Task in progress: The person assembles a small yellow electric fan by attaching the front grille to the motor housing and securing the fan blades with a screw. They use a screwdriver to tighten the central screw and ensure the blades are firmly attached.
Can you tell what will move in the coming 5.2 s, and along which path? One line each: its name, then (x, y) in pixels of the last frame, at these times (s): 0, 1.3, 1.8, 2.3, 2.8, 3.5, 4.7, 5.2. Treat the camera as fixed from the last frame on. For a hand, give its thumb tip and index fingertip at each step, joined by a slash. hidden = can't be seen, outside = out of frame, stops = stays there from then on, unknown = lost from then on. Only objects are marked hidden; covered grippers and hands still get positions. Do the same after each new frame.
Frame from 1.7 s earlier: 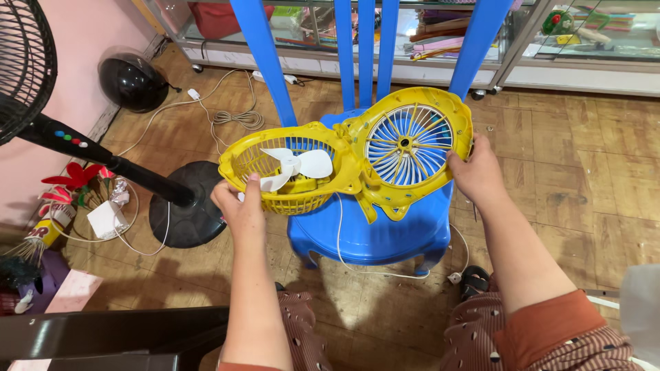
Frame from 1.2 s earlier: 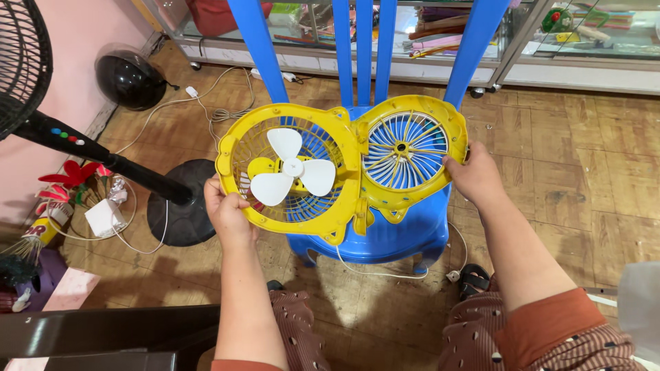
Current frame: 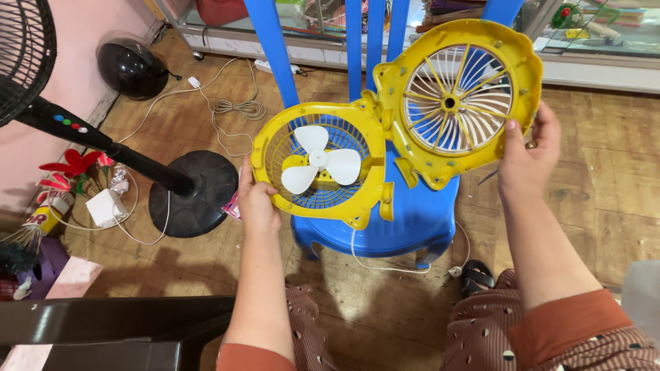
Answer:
yellow fan housing with white blades: (320, 163) (290, 159) (251, 162) (274, 170) (304, 178) (316, 180) (502, 146) (502, 146)
yellow front grille with white spokes: (451, 104) (414, 150) (399, 142) stops
slim metal screwdriver: (493, 173) (465, 205) hidden hidden hidden (442, 220) (607, 199) (627, 179)
small metal screw: hidden hidden hidden hidden hidden (403, 179) outside outside
left hand: (272, 188)/(249, 152) (249, 192)/(228, 155) (220, 207)/(197, 177) (242, 203)/(219, 176) (267, 203)/(249, 174) (262, 190)/(261, 176) (613, 131)/(622, 118) outside
right hand: (508, 123)/(531, 101) (470, 151)/(469, 142) (453, 156)/(456, 151) (394, 223)/(389, 210) (405, 214)/(404, 215) (405, 173)/(403, 173) (603, 129)/(588, 130) outside

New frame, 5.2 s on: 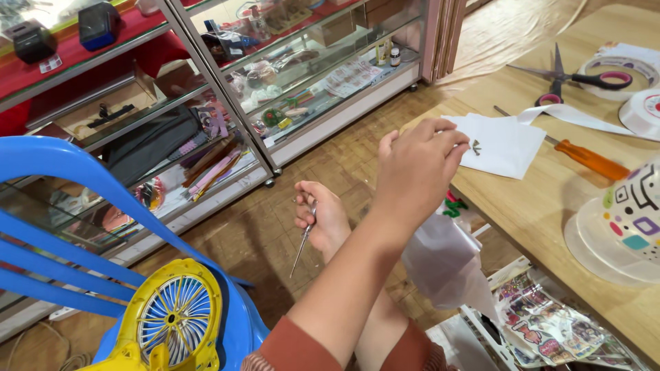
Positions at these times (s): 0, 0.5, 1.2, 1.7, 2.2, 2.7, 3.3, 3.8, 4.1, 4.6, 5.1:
yellow fan housing with white blades: (119, 363) (119, 363) (119, 363) outside outside outside outside outside outside outside outside
yellow front grille with white spokes: (173, 319) (173, 319) (173, 319) (173, 319) (173, 319) (173, 319) (173, 319) (173, 319) (186, 319) (174, 327) (142, 320)
slim metal screwdriver: (304, 240) (309, 226) (257, 287) (276, 304) (292, 311) (294, 326) (310, 336) (279, 317) (262, 307) (265, 333) (238, 302)
small metal screw: (345, 196) (469, 137) hidden hidden hidden hidden hidden hidden hidden hidden hidden
left hand: (464, 150)/(464, 145) (413, 182)/(417, 136) outside outside outside outside outside outside outside outside outside
right hand: (308, 184)/(302, 190) (317, 177)/(313, 176) (240, 277)/(238, 268) (261, 305)/(255, 299) (275, 312)/(271, 305) (258, 327)/(274, 301) (256, 325)/(268, 301) (257, 313)/(274, 304) (241, 317)/(252, 317) (244, 322)/(238, 296) (218, 314)/(220, 289)

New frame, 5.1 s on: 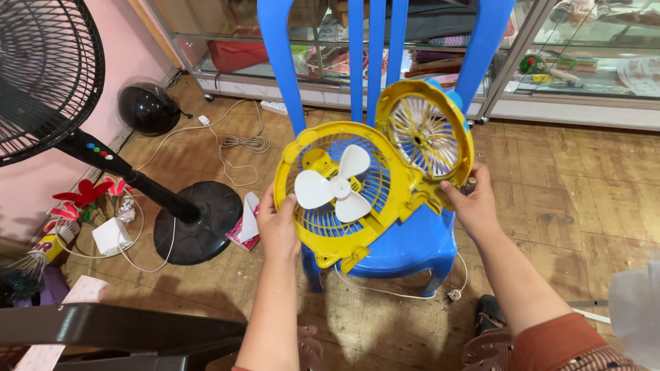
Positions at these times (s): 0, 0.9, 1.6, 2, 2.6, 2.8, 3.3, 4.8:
yellow fan housing with white blades: (341, 190) (367, 202) (351, 196) (350, 204) (330, 203) (320, 206) (314, 212) (307, 204)
yellow front grille with white spokes: (423, 139) (400, 167) stops
slim metal screwdriver: (466, 188) (462, 184) (443, 183) (402, 211) (385, 230) (373, 237) (375, 259) (409, 252)
left hand: (293, 195)/(283, 177) (315, 204)/(314, 182) (305, 200)/(290, 184) (289, 194)/(299, 185) (270, 211)/(275, 183) (258, 215)/(263, 181) (242, 227)/(245, 186) (241, 212)/(256, 187)
right hand: (442, 183)/(458, 166) (455, 182)/(462, 183) (471, 175)/(465, 177) (423, 201)/(415, 205) (405, 221)/(395, 223) (393, 229)/(384, 229) (396, 251)/(384, 250) (413, 209)/(405, 224)

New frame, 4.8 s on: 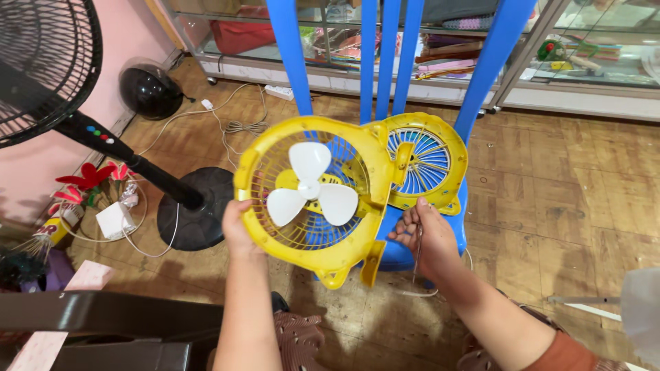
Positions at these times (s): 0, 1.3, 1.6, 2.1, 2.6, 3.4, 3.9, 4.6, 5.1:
yellow fan housing with white blades: (313, 194) (348, 245) (352, 244) (335, 250) (352, 216) (363, 208) (366, 205) (385, 206) (399, 210)
slim metal screwdriver: (418, 245) (520, 203) (523, 200) (526, 201) (470, 193) (453, 173) (398, 197) (398, 199) (394, 206)
left hand: (244, 200)/(260, 175) (263, 222)/(273, 180) (267, 221)/(270, 176) (258, 221)/(272, 179) (287, 199)/(291, 172) (303, 209)/(306, 171) (316, 203)/(319, 169) (325, 210)/(327, 177) (350, 195)/(346, 177)
right hand: (423, 200)/(414, 216) (485, 198)/(507, 207) (491, 187)/(508, 199) (495, 183)/(510, 200) (450, 189)/(468, 201) (478, 168)/(473, 165) (401, 201)/(405, 192) (390, 204)/(393, 193) (395, 210)/(397, 201)

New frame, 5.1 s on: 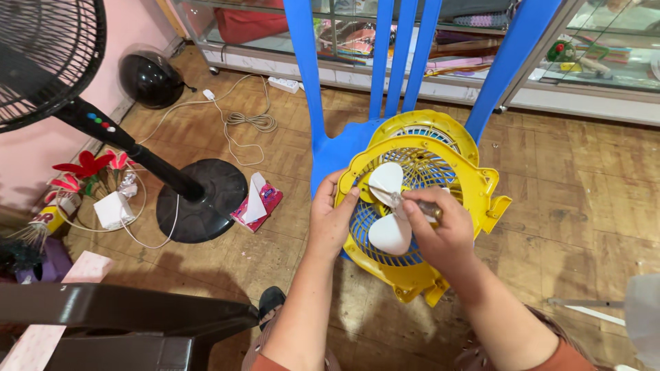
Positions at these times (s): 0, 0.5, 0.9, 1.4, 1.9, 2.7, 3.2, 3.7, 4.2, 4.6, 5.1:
yellow fan housing with white blades: (406, 206) (396, 201) (395, 200) (397, 201) (399, 201) (396, 200) stops
slim metal screwdriver: (404, 201) (389, 215) (389, 202) (386, 201) (385, 202) (370, 204) (370, 198) (372, 197) (370, 191) (367, 188) (364, 190)
left hand: (357, 189)/(354, 170) (336, 181)/(336, 166) (331, 181)/(337, 169) (333, 182)/(339, 169) (336, 184)/(341, 169) (331, 184)/(336, 171) stops
right hand: (405, 206)/(407, 196) (385, 221)/(391, 209) (380, 205)/(389, 196) (381, 201)/(386, 197) (375, 203)/(387, 195) (377, 227)/(369, 216) (377, 214)/(386, 207) (383, 203)/(386, 195) (385, 197)/(381, 182) (382, 195)/(369, 179) (375, 194)/(376, 180)

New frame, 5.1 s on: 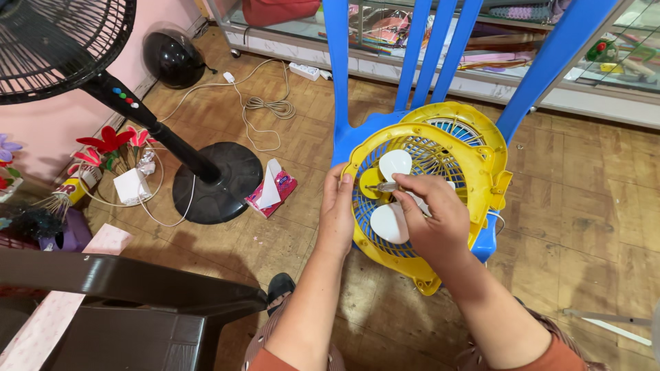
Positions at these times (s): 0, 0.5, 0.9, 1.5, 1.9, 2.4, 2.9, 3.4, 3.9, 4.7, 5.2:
slim metal screwdriver: (388, 187) (384, 196) (386, 190) (384, 188) (385, 182) (383, 183) (379, 185) (377, 187) (388, 184) (405, 181) (399, 192)
left hand: (347, 177)/(352, 164) (345, 177)/(350, 164) (345, 178)/(351, 166) (345, 178)/(350, 166) (344, 177)/(349, 165) (341, 178)/(346, 168) (338, 180)/(345, 171) (336, 182)/(343, 174) (350, 187)/(350, 179) (346, 186)/(350, 177) (347, 195)/(349, 184)
right hand: (398, 192)/(402, 178) (395, 190)/(398, 176) (400, 190)/(409, 182) (395, 184)/(395, 167) (393, 185)/(395, 164) (394, 184)/(393, 163) (393, 187)/(388, 169) (391, 186)/(388, 168) (381, 223)/(360, 212) (400, 186)/(408, 177) (393, 198)/(407, 190)

